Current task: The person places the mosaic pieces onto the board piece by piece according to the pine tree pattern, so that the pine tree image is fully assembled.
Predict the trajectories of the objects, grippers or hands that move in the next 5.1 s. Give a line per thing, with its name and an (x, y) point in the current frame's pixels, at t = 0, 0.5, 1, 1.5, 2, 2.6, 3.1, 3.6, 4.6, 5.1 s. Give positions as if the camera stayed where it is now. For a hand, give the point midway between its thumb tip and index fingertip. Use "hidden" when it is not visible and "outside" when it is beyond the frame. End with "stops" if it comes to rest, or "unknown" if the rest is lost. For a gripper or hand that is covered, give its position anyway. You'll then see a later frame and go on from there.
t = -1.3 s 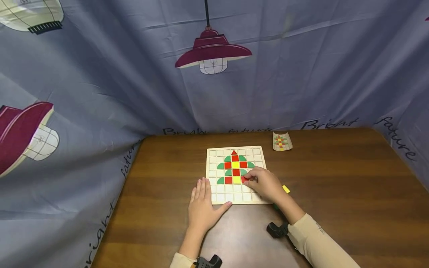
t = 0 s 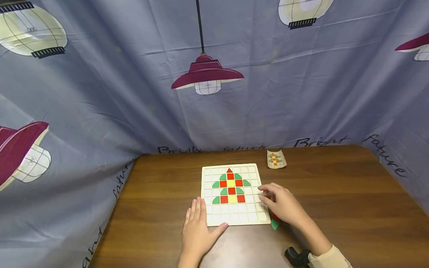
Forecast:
green quarter-circle tile: (274, 224) (274, 224) (274, 224) (275, 226) (279, 228) (277, 214) (262, 203) (253, 200) (250, 199) (249, 199)
right hand: (263, 195) (282, 212) (278, 229) (277, 229) (283, 229) (277, 216) (261, 206) (254, 201) stops

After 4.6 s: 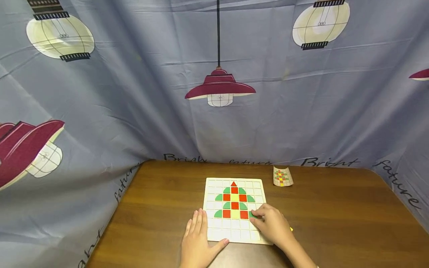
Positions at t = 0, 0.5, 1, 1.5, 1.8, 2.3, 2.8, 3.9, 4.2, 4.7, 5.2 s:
red square tile: (281, 237) (281, 237) (281, 237) (282, 235) (281, 232) (260, 221) (237, 220) stops
right hand: (255, 220) (256, 217) (284, 207) (285, 238) (286, 235) (264, 223) (241, 223) (241, 224) (257, 219) (288, 229) (280, 227)

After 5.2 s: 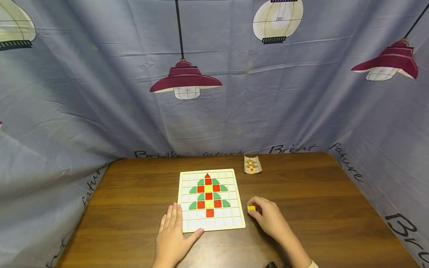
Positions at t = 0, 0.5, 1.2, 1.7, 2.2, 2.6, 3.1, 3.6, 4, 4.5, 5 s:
yellow square tile: (251, 208) (214, 219) (210, 222) (210, 222) (211, 222) (210, 222) (210, 221) (210, 221) (210, 223) (211, 224) hidden
right hand: (251, 212) (216, 220) (212, 222) (213, 223) (213, 225) stops

